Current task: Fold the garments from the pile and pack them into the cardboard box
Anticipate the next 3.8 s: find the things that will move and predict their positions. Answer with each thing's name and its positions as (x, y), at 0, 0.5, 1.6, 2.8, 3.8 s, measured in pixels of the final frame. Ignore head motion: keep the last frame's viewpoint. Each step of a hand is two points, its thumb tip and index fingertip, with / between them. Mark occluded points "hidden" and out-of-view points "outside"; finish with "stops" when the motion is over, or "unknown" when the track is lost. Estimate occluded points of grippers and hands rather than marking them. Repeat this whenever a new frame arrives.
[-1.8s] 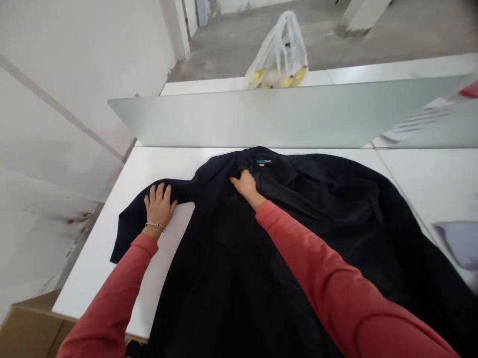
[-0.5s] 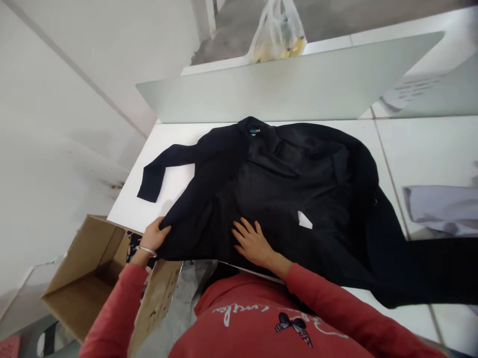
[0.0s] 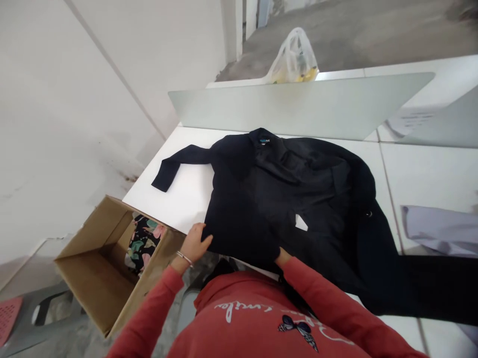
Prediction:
dark navy blazer with gold buttons: (258, 201) (251, 201) (250, 203) (251, 196) (269, 169)
left hand: (212, 237)/(210, 226) (195, 241)/(204, 233) (192, 224)/(192, 227) (242, 156)/(240, 156) (258, 127)/(262, 122)

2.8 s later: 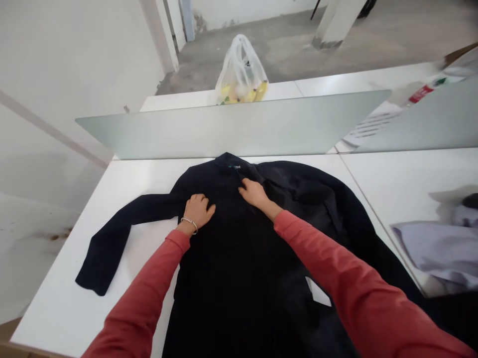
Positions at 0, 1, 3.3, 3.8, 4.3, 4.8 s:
dark navy blazer with gold buttons: (243, 264) (262, 231) hidden (262, 245) (261, 236) (262, 239)
left hand: (215, 203)/(211, 200) (229, 167)/(232, 160) unknown
right hand: (240, 188)/(240, 186) (260, 164)/(249, 164) (317, 196)/(313, 191) (345, 191)/(344, 197) (357, 241)/(338, 240) (384, 246)/(374, 255)

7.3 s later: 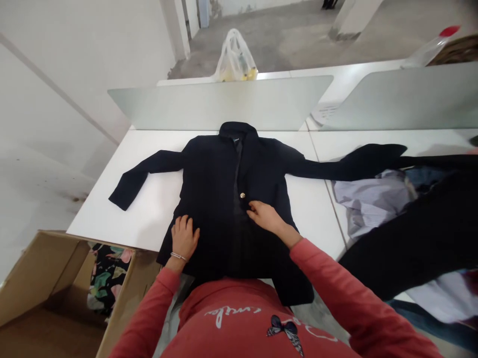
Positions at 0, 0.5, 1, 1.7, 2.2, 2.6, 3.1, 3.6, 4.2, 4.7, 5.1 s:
dark navy blazer with gold buttons: (237, 197) (233, 192) (232, 192) (234, 192) (233, 189) stops
left hand: (202, 230)/(199, 221) (234, 205)/(233, 202) (238, 149)/(234, 149) (239, 141)/(232, 139) (226, 146)/(224, 143) (226, 146)/(223, 141) (226, 156)/(224, 151) (233, 197)/(232, 194) (233, 193)/(233, 194) (229, 194)/(229, 194) (232, 195)/(234, 192)
right hand: (248, 209)/(246, 207) (239, 188)/(242, 181) (238, 178)/(243, 173) (238, 181)/(240, 178) (236, 178)/(240, 177) (242, 177)/(248, 178) (238, 180)/(243, 179) (238, 182)/(240, 179) (236, 186)/(234, 179) (233, 192)/(231, 183) (245, 176)/(246, 166)

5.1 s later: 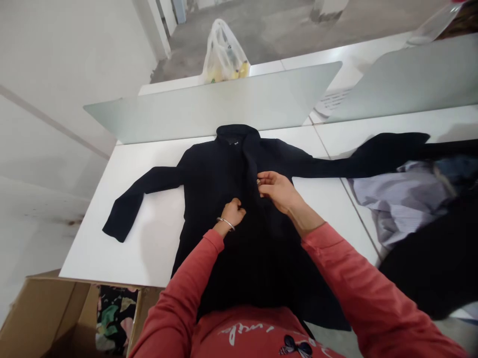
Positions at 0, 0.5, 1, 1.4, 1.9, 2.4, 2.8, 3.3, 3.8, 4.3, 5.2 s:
dark navy blazer with gold buttons: (242, 204) (238, 206) (236, 203) (236, 203) (235, 199) (238, 199) (240, 205) (250, 227) (246, 234) (245, 234) (244, 231)
left hand: (241, 210)/(243, 206) (233, 180)/(233, 184) (232, 148)/(230, 147) (221, 155)/(219, 149) (215, 156)/(217, 141) (218, 165)/(222, 158) (241, 223)/(240, 221) (286, 322)/(283, 314) (285, 292)/(300, 296) (254, 307)/(243, 291) (231, 308)/(225, 304)
right hand: (256, 192)/(255, 179) (239, 205)/(237, 197) (239, 206)/(233, 200) (238, 189)/(236, 189) (226, 171)/(226, 163) (260, 165)/(257, 156) (295, 306)/(291, 289) (337, 298)/(329, 288) (343, 321)/(336, 308) (317, 342)/(312, 319) (325, 344)/(314, 323)

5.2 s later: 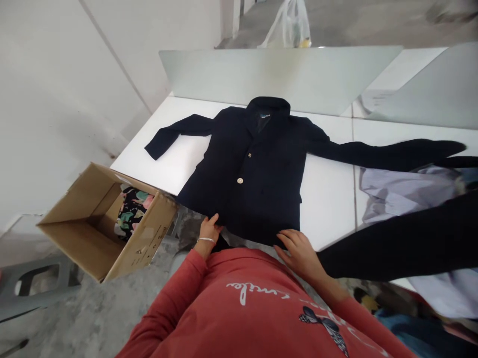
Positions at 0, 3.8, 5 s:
dark navy blazer with gold buttons: (248, 164) (258, 150) (247, 154)
left hand: (218, 214)/(214, 214) (312, 153)/(312, 149) (318, 138)/(315, 125)
right hand: (276, 245)/(274, 236) outside unknown

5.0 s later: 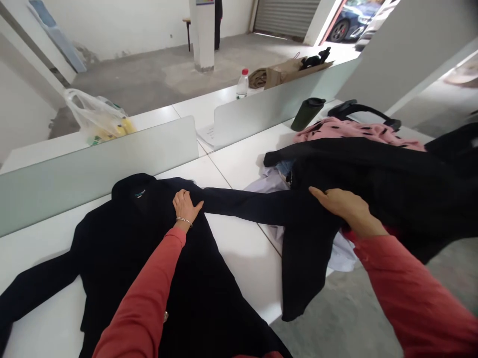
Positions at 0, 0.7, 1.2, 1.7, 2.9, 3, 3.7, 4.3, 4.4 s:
dark navy blazer with gold buttons: (149, 276) (149, 277) (151, 288) (130, 309) (153, 276) (151, 275) (151, 270) (159, 266) (159, 266)
left hand: (201, 201)/(190, 192) (208, 205)/(193, 190) (175, 210)/(175, 202) (66, 274)/(89, 261) (106, 286)/(109, 286) (92, 284)/(96, 283) (103, 220)/(105, 216) (194, 180)/(192, 185) (196, 179)/(194, 185)

